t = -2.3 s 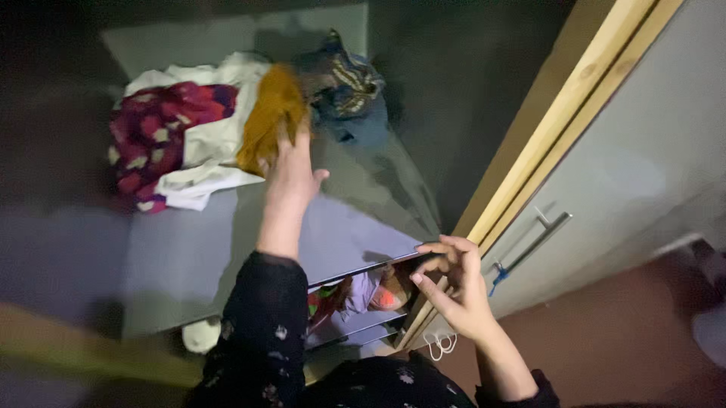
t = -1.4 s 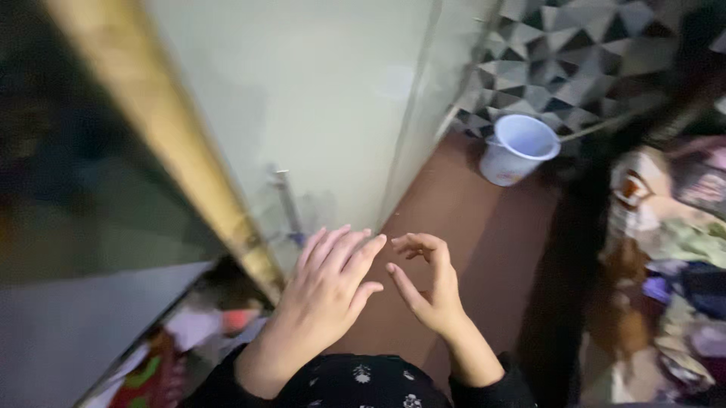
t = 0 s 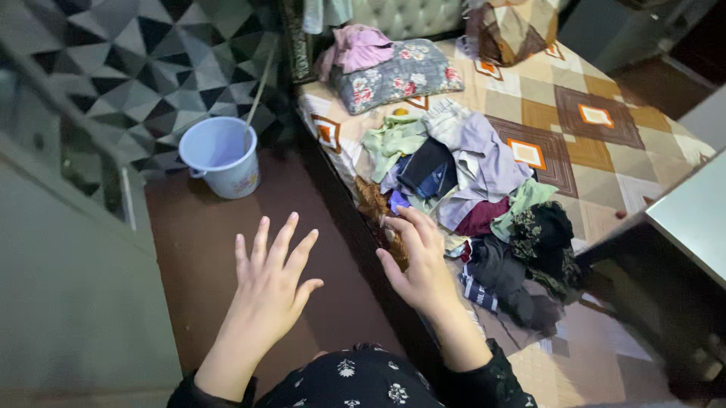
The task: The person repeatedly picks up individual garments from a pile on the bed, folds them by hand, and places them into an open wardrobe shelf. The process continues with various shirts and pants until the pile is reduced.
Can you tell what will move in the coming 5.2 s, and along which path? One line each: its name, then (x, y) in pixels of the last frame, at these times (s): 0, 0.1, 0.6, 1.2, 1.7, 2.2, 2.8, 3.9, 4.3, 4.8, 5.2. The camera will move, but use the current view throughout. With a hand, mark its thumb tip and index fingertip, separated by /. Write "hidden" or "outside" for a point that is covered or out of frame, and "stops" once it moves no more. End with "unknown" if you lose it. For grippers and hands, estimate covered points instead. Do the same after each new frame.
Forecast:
lavender shirt: (485, 168) (485, 168) (485, 168) (485, 168) (472, 159) (477, 145) (476, 114) (259, 231) (166, 310) (182, 374) outside
left hand: (321, 283)/(313, 230) (322, 264)/(319, 210) (380, 202)/(385, 160) (423, 171)/(422, 146) (421, 169)/(416, 146) (415, 167)/(408, 146) (389, 166)/(367, 135) (192, 228)/(143, 256) (132, 304)/(69, 359) (105, 403)/outside outside
right hand: (381, 253)/(390, 220) (384, 236)/(395, 203) (435, 183)/(450, 155) (481, 162)/(498, 146) (468, 184)/(494, 183) (477, 148)/(497, 139) (396, 121)/(411, 99) (355, 225)/(337, 203) (287, 253)/(259, 223) (230, 336)/(179, 327) (172, 305)/(137, 288)

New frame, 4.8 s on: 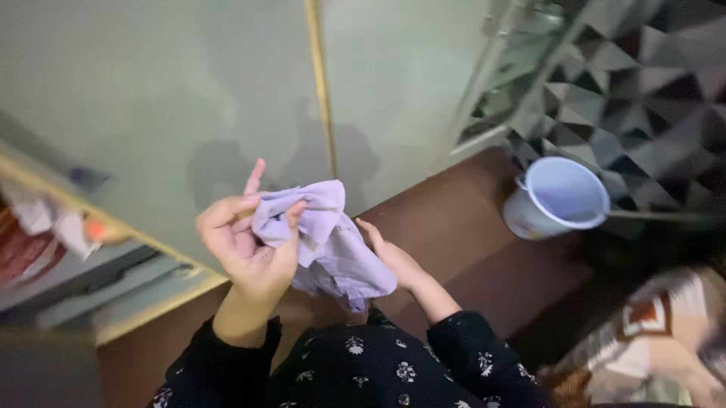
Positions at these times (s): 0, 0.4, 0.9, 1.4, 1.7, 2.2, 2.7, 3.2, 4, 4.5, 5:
lavender shirt: (327, 244) (289, 257) (275, 269) (241, 276) (144, 305) (37, 308) outside outside outside outside outside
left hand: (299, 208)/(248, 200) (186, 248)/(119, 265) (185, 281)/(143, 262) (268, 290)/(207, 240) (201, 301)/(116, 263) (39, 315)/outside outside outside outside outside outside
right hand: (362, 262)/(362, 218) (378, 206)/(385, 176) (342, 190)/(353, 150) (252, 256)/(248, 207) (184, 275)/(189, 217) (151, 237)/(162, 182) (101, 304)/(19, 187) outside/(7, 162) outside (4, 96)/outside outside

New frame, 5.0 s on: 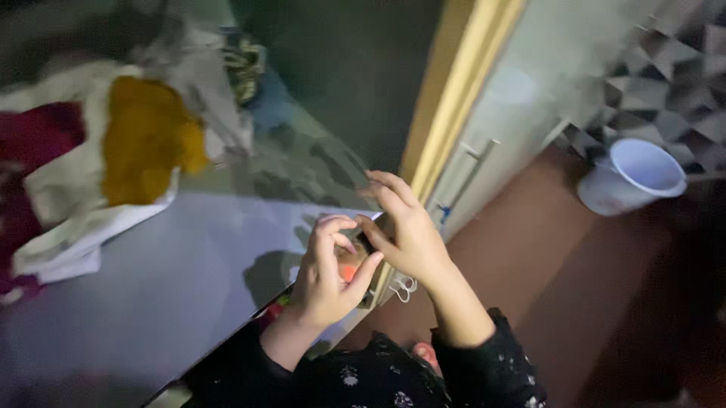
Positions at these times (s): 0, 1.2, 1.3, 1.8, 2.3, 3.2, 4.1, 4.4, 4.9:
left hand: (375, 256)/(350, 221) outside outside outside outside outside outside outside outside
right hand: (363, 223)/(363, 191) outside outside outside outside outside outside outside outside

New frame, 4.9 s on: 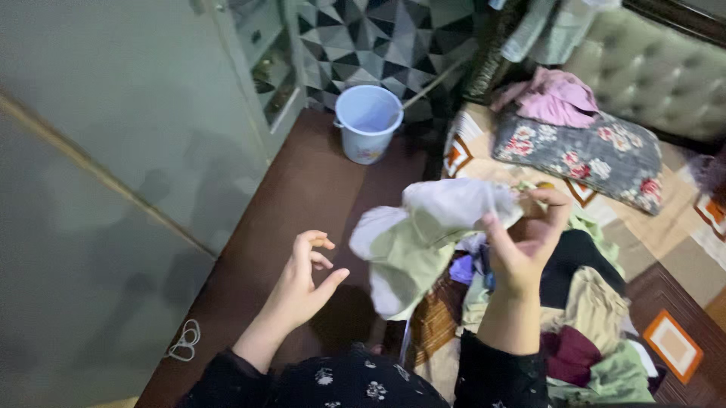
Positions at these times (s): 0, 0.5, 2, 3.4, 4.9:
off-white trousers: (420, 238) (220, 333) outside outside hidden
left hand: (344, 272)/(322, 236) (225, 318)/(206, 277) outside unknown
right hand: (489, 218)/(533, 198) (285, 288)/(306, 237) outside outside unknown

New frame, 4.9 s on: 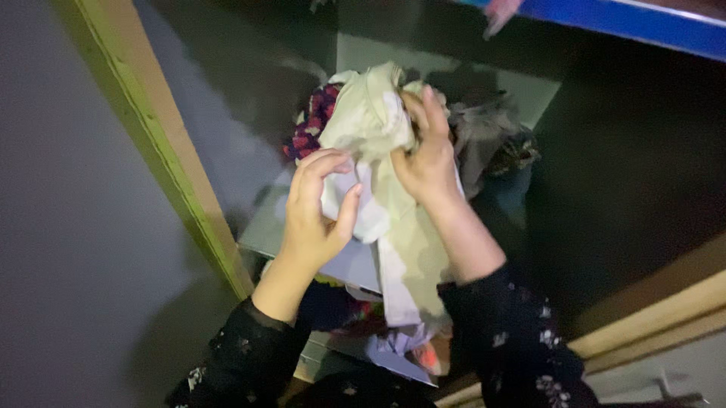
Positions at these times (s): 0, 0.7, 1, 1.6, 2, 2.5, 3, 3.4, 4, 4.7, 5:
off-white trousers: (391, 181) (350, 105) (314, 120) (300, 154) stops
left hand: (354, 187)/(342, 158) (305, 165)/(287, 139) (294, 160)/(273, 133) (302, 279)/(298, 234) (343, 339)/(355, 286) outside unknown
right hand: (396, 142)/(431, 87) (333, 97)/(329, 51) (312, 137)/(298, 93) (327, 243)/(348, 214) (415, 335)/(443, 321) outside unknown

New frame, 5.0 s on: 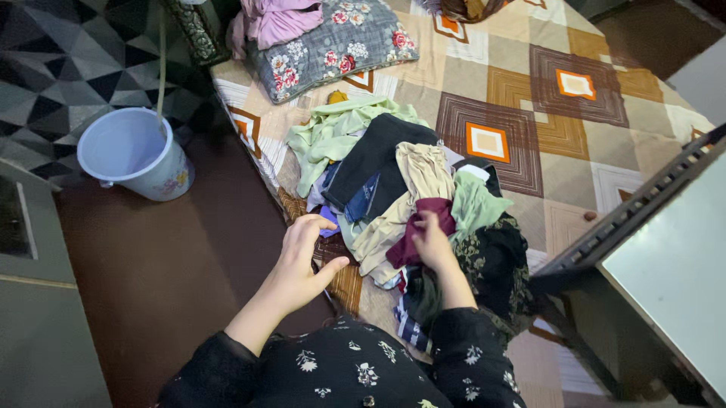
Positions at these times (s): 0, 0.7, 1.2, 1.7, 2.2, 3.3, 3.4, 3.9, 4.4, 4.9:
small maroon pants: (422, 230) (423, 228) (416, 189) (220, 253) outside outside outside outside hidden hidden
left hand: (344, 262)/(331, 227) (332, 240)/(315, 213) (311, 256)/(290, 232) (201, 365)/(163, 350) outside outside outside outside unknown
right hand: (414, 238)/(422, 214) (412, 231)/(401, 203) (427, 176)/(442, 141) (275, 250)/(272, 205) outside outside outside unknown

